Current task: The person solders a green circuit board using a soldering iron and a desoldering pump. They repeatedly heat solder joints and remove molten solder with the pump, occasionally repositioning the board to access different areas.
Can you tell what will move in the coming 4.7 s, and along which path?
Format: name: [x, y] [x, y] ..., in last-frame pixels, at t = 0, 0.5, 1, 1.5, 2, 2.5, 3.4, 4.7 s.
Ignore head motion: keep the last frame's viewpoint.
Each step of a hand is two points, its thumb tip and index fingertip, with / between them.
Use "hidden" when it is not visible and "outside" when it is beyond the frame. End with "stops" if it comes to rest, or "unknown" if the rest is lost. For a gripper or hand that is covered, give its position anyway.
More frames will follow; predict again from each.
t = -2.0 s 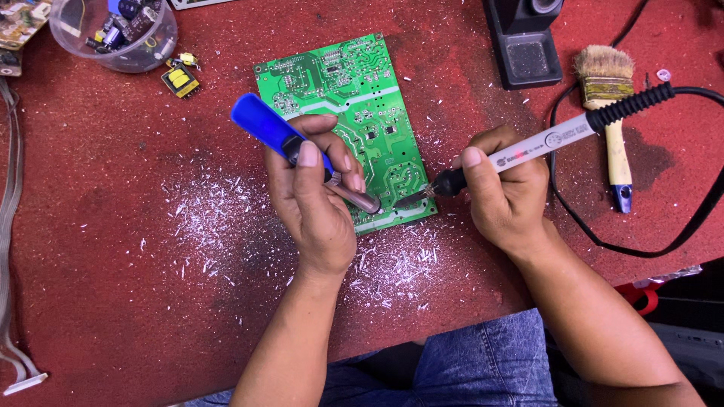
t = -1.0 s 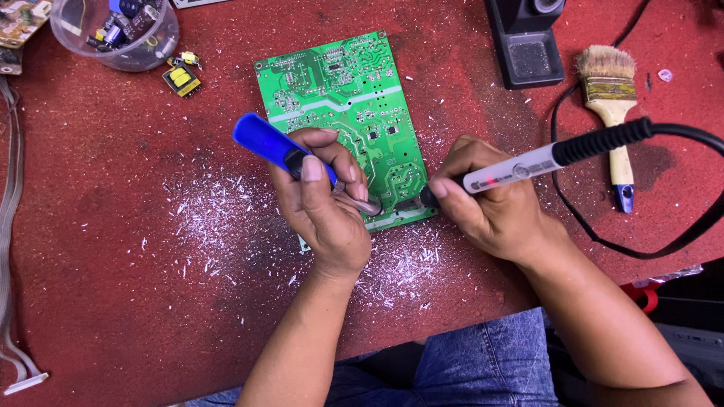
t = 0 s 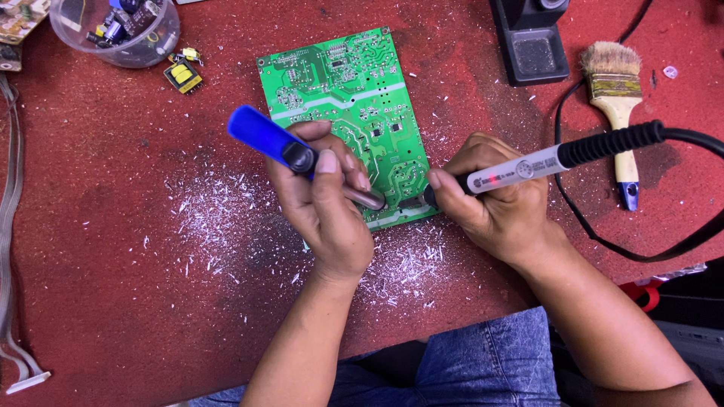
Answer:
small bright green circuit board: [348, 135] [348, 135] [348, 135] [348, 135] [348, 135] [348, 135] [357, 111] [349, 112]
white and black soldering iron: [503, 175] [520, 170] [532, 156] [578, 145] [558, 134] [548, 148] [458, 206] [461, 217]
blue and silver desoldering pump: [317, 167] [321, 163] [333, 161] [395, 183] [228, 178] [245, 171] [311, 216] [377, 217]
left hand: [327, 156]/[322, 133] [336, 147]/[321, 122] [351, 148]/[338, 119] [415, 191]/[410, 162] [174, 168]/[249, 163] [251, 170]/[230, 124] [355, 189]/[310, 188] [363, 167]/[376, 181]
right hand: [432, 173]/[445, 181] [448, 167]/[456, 183] [458, 159]/[468, 178] [512, 130]/[503, 150] [502, 125]/[484, 147] [475, 141]/[483, 118] [418, 175]/[435, 152] [417, 179]/[435, 160]

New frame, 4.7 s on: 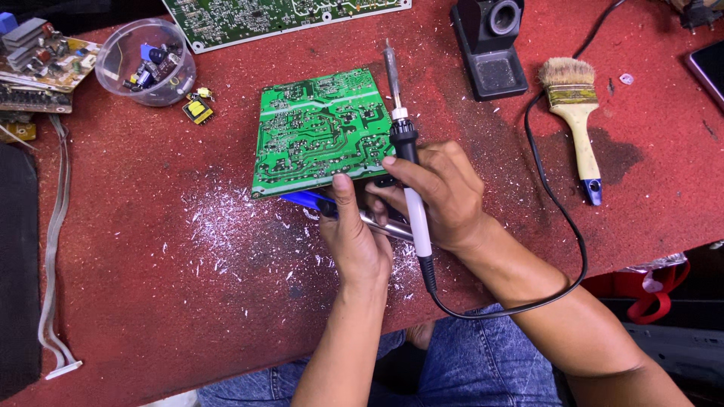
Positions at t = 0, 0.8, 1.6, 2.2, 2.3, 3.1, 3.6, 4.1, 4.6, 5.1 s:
white and black soldering iron: [415, 208] [432, 205] [420, 226] [421, 224] [420, 225] [421, 223] [524, 155] [493, 106] [484, 116] [486, 120]
blue and silver desoldering pump: [353, 215] [363, 232] [358, 231] [357, 227] [352, 228] [360, 230] [375, 237] stops
left hand: [338, 173]/[352, 185] [292, 194]/[363, 188] [299, 179]/[342, 192] [378, 181]/[356, 176] [372, 183]/[351, 181] [357, 190]/[357, 195] [370, 199]/[366, 203] stops
right hand: [379, 179]/[387, 160] [392, 179]/[403, 159] [390, 195]/[391, 188] [385, 190]/[391, 181] [385, 191]/[388, 181] [385, 192]/[389, 183] [490, 157]/[475, 131] [455, 111]/[437, 116] [446, 119]/[431, 125] [449, 123]/[431, 127]

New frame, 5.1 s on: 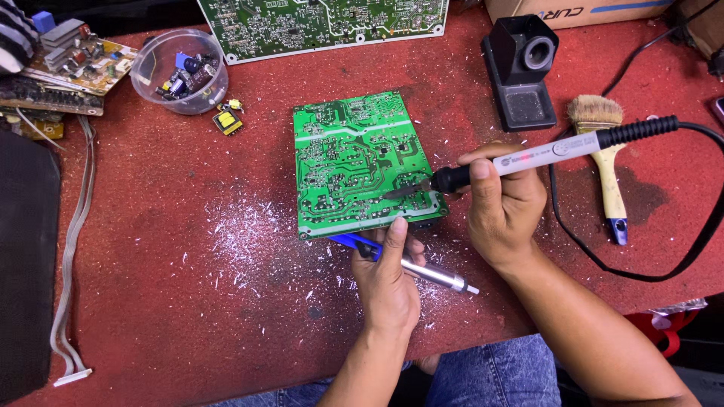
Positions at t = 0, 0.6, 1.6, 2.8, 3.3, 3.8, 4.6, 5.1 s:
white and black soldering iron: [526, 158] [525, 159] [524, 158] [520, 161] [517, 166] [516, 184] [510, 182] [534, 205]
left hand: [402, 223]/[394, 227] [402, 221]/[388, 222] [400, 218]/[383, 217] [399, 216]/[380, 217] [399, 216]/[380, 217] [399, 218]/[378, 213] [404, 220]/[377, 209] [377, 231]/[378, 229]
right hand: [488, 159]/[467, 160] [490, 159]/[471, 160] [487, 158]/[468, 160] [479, 162]/[463, 162] [478, 164]/[463, 164] [462, 180]/[455, 176] [449, 181]/[450, 176] [485, 203]/[477, 178]

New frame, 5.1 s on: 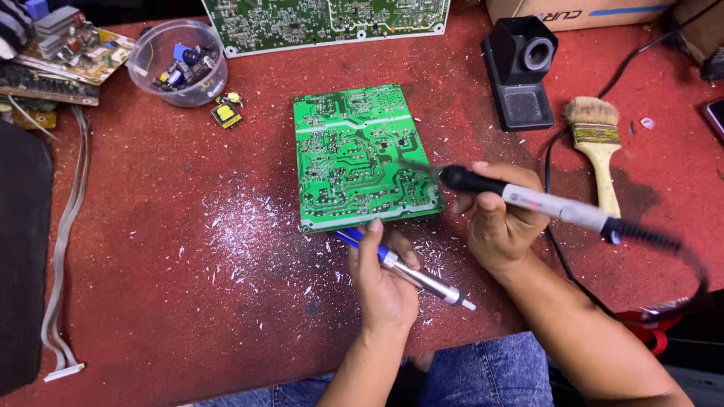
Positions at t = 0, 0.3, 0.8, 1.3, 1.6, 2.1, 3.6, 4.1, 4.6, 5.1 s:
small bright green circuit board: [364, 156] [359, 155] [359, 153] [361, 155] [363, 154] [367, 151] [377, 150] [378, 151] [368, 159] [372, 162]
white and black soldering iron: [534, 201] [459, 214] [455, 231] [457, 235] [458, 230] [464, 226] [482, 213] [478, 215] [468, 230] [534, 187]
blue and silver desoldering pump: [396, 263] [390, 263] [386, 251] [388, 250] [378, 262] [325, 212] [290, 159] [283, 182] stops
left hand: [376, 226]/[377, 225] [370, 219]/[371, 222] [396, 208]/[376, 201] [393, 206]/[381, 197] [370, 223]/[351, 217] [292, 246]/[235, 247] [371, 207]/[377, 179] [289, 226]/[296, 220] [379, 223]/[400, 217] [393, 228]/[397, 211]
right hand: [486, 198]/[477, 174] [409, 222]/[422, 173] [413, 211]/[430, 182] [416, 211]/[435, 185] [416, 207]/[441, 180] [414, 213]/[454, 175] [433, 198]/[473, 158] [431, 196]/[468, 161] [419, 228]/[450, 181] [488, 181]/[490, 155]

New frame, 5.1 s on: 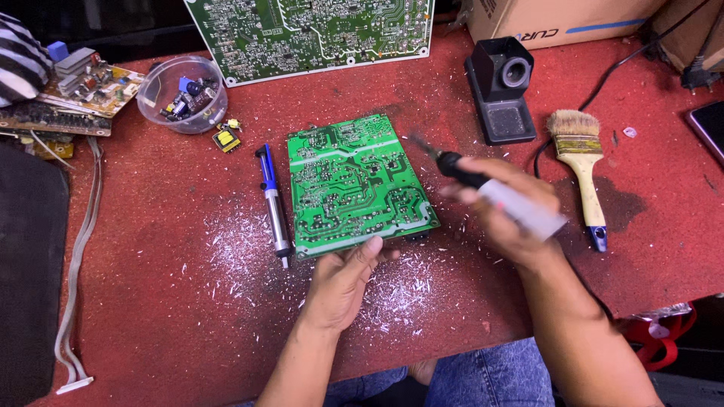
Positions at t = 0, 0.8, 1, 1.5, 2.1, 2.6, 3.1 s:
small bright green circuit board: [359, 182] [354, 182] [352, 182] [354, 182] [355, 191] [354, 194] [345, 190]
white and black soldering iron: [507, 201] [525, 187] [478, 215] [433, 235] [445, 213] [434, 194] [428, 182]
small black electronic component: hidden hidden hidden [376, 279] [344, 229] stops
left hand: [379, 243]/[384, 227] [387, 248]/[382, 230] [382, 243]/[378, 230] [384, 289]/[379, 267] [350, 238]/[311, 192] [284, 232]/[251, 205] [305, 236]/[289, 214]
right hand: [464, 197]/[465, 173] [474, 192]/[473, 174] [439, 202]/[432, 182] [403, 255]/[401, 204] [411, 220]/[411, 187] [412, 196]/[410, 165] [410, 184]/[403, 149]

